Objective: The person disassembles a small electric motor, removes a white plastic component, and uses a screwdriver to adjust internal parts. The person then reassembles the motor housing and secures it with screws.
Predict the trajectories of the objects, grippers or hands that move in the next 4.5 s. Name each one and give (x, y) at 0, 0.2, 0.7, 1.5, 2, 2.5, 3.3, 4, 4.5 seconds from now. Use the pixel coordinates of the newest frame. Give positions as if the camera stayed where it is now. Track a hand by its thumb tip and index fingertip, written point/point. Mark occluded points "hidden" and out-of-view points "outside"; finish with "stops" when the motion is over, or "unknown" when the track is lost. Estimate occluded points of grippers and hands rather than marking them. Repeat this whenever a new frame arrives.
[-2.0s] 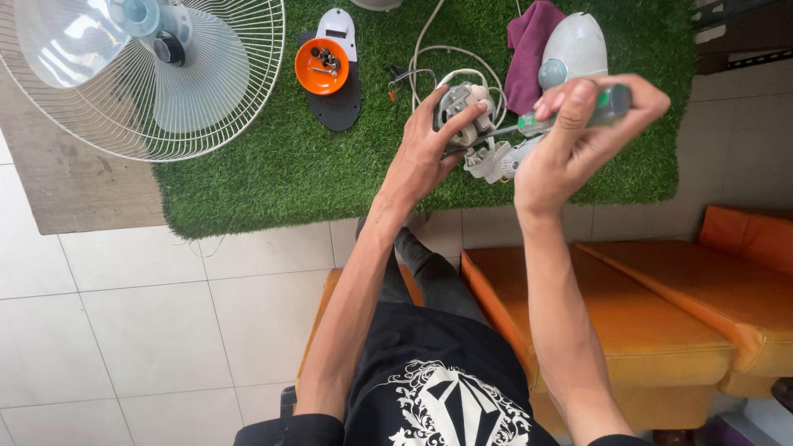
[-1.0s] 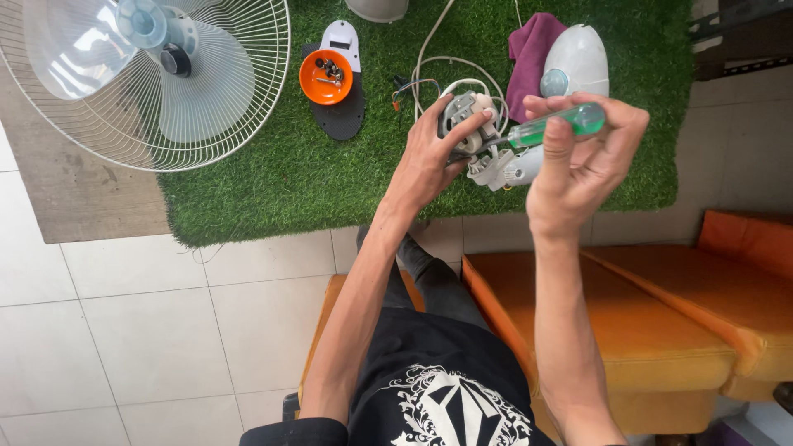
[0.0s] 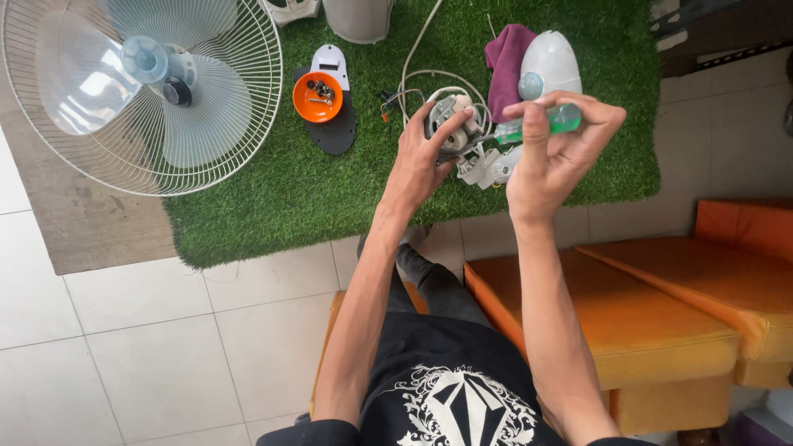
green-handled screwdriver: (518, 130) (525, 137) (521, 132) (525, 114) (524, 113) (527, 111) (547, 126) (533, 112) (533, 117)
right hand: (534, 122)/(560, 117) (561, 122)/(563, 100) (535, 114)/(570, 113) (552, 97)/(563, 66) (525, 94)/(574, 90) (543, 110)/(563, 75) (554, 116)/(583, 107) (526, 103)/(566, 91) (518, 104)/(558, 105)

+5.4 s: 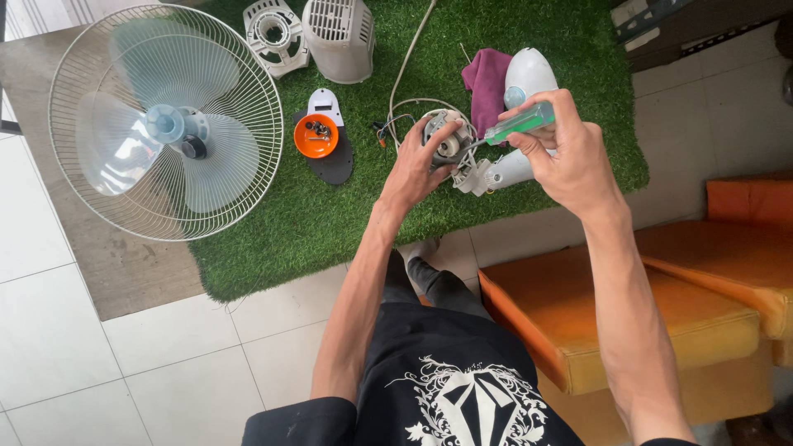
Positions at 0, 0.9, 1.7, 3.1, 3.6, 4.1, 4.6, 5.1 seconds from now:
green-handled screwdriver: (506, 129) (511, 134) (483, 132) (478, 120) (474, 123) (477, 122) (465, 124) (467, 122)
left hand: (454, 173)/(457, 123) (446, 175)/(455, 127) (444, 169)/(438, 119) (449, 172)/(450, 122) stops
right hand: (509, 132)/(526, 106) (516, 126)/(546, 97) (481, 143)/(503, 106) (479, 127)/(490, 99) (485, 125)/(482, 98) (479, 122)/(487, 95) (470, 131)/(477, 98) (473, 124)/(483, 95)

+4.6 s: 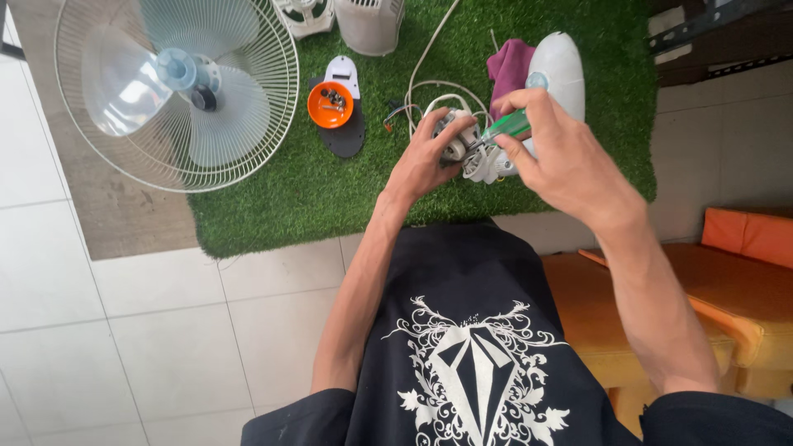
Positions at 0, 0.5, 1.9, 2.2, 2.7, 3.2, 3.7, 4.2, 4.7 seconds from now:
right hand: (498, 140)/(512, 106) (502, 132)/(520, 104) (497, 121)/(536, 103) (515, 137)/(530, 89) (499, 132)/(521, 104) (512, 134)/(515, 97) (495, 130)/(520, 92) (512, 138)/(509, 105) (490, 125)/(521, 98)

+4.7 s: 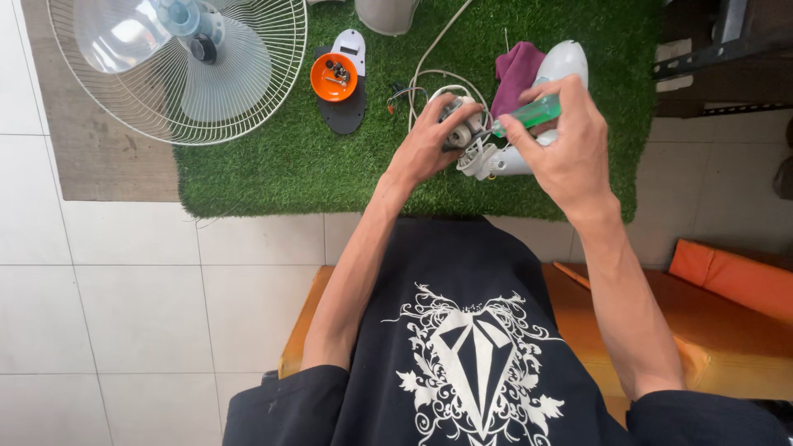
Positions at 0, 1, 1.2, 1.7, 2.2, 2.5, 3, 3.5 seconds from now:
green-handled screwdriver: (514, 121) (502, 146) (510, 146) (522, 137) (535, 135) (537, 133) (534, 137) (518, 120)
right hand: (503, 122)/(539, 100) (512, 152)/(544, 125) (522, 163)/(539, 131) (523, 140)/(560, 121) (543, 135)/(570, 123) (550, 142)/(573, 99) (547, 134)/(579, 118) (527, 133)/(538, 98)

